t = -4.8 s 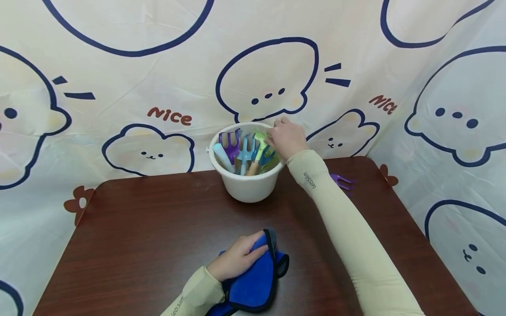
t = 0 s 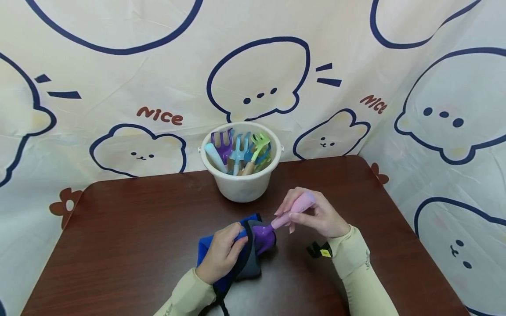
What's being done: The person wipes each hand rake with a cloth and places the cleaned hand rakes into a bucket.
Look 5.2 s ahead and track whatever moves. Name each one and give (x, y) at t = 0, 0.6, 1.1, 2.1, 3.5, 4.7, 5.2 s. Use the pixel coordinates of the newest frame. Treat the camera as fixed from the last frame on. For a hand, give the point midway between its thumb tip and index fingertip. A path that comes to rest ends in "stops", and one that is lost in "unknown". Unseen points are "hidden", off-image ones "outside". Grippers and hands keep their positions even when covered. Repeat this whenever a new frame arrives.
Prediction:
blue and gray cloth: (236, 253) (238, 252) (238, 253) (243, 245) (237, 243) hidden (243, 243)
purple hand rake with pink handle: (274, 226) (280, 225) (286, 222) (302, 218) (280, 223) (291, 195) (250, 205)
left hand: (241, 239) (241, 244) (245, 245) (233, 227) (256, 239) unknown
right hand: (279, 216) (289, 211) (297, 206) (312, 199) (282, 207) (309, 179) (264, 202)

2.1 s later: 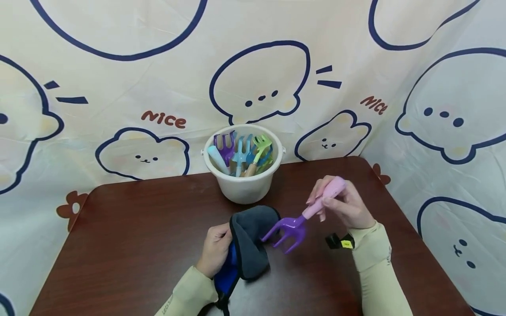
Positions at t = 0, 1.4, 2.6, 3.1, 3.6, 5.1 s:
blue and gray cloth: (246, 246) (240, 244) hidden (246, 243) (240, 249) (234, 250)
purple hand rake with pink handle: (304, 218) (282, 223) (293, 195) (252, 206) (247, 215) (288, 204)
left hand: (236, 228) (259, 239) unknown
right hand: (314, 199) (284, 207) (311, 180) (266, 202) (253, 218) (292, 206)

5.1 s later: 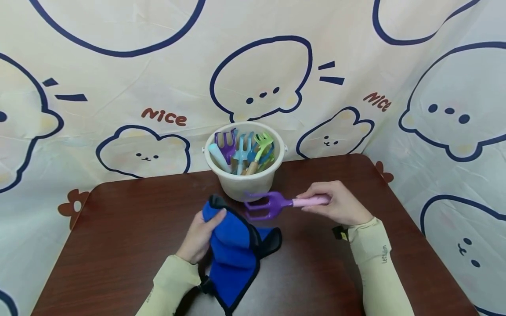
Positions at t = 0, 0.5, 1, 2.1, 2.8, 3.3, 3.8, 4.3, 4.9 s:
blue and gray cloth: (236, 249) hidden hidden (224, 224) (213, 221) (228, 244) (240, 249) (253, 262) (256, 262)
purple hand rake with pink handle: (289, 203) (270, 196) (253, 204) (258, 224) (271, 186) (236, 215) (258, 239) (264, 238) (267, 225)
right hand: (294, 205) (278, 202) (263, 211) (256, 228) (276, 200) (241, 228) (259, 212) (269, 209) (278, 199)

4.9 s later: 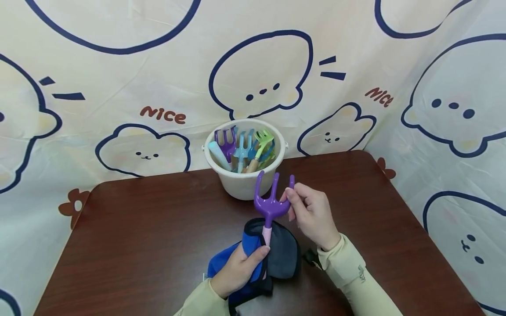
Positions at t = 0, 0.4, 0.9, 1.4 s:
blue and gray cloth: (257, 261) (256, 264) (257, 264) (246, 257)
purple hand rake with pink handle: (268, 224) (277, 210) (316, 175) (291, 134)
left hand: (264, 250) (263, 250) (265, 238) (247, 219)
right hand: (279, 197) (296, 184) (341, 162) (323, 128)

